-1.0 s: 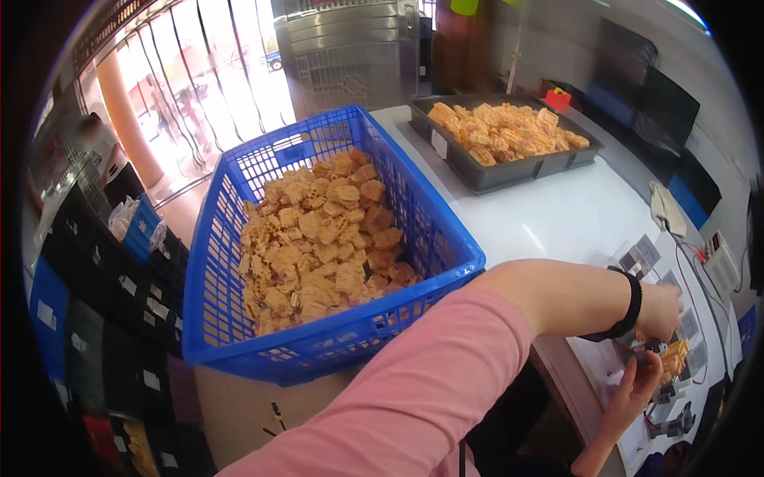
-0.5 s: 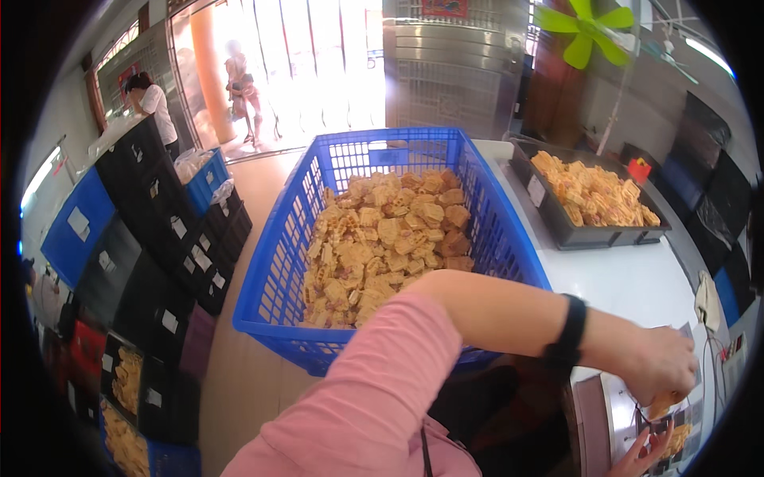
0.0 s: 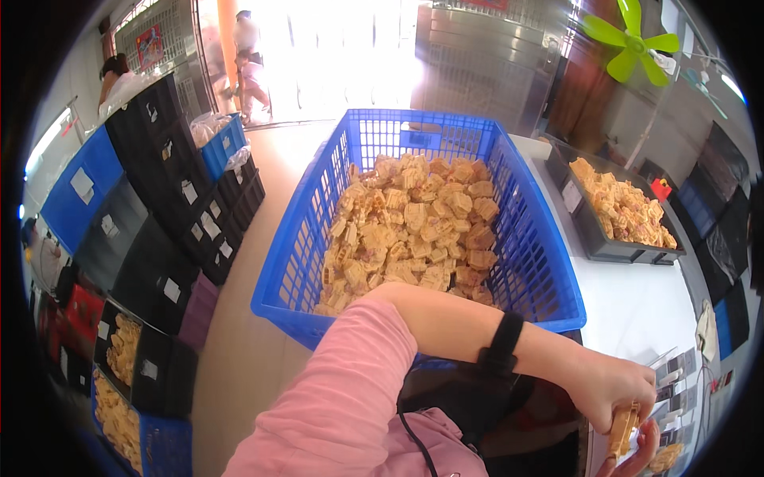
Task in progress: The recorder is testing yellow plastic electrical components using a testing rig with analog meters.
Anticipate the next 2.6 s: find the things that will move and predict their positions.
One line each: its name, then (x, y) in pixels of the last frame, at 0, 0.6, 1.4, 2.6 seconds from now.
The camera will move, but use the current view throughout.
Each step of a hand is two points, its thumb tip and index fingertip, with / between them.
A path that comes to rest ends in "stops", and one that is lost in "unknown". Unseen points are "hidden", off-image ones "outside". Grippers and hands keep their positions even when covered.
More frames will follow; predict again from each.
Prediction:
yellow plastic electrical component: (623, 430) (646, 473) hidden hidden
left hand: (603, 425)/(629, 420) (634, 463)/(668, 438) outside unknown
right hand: (613, 456)/(653, 430) (630, 470)/(657, 462) unknown

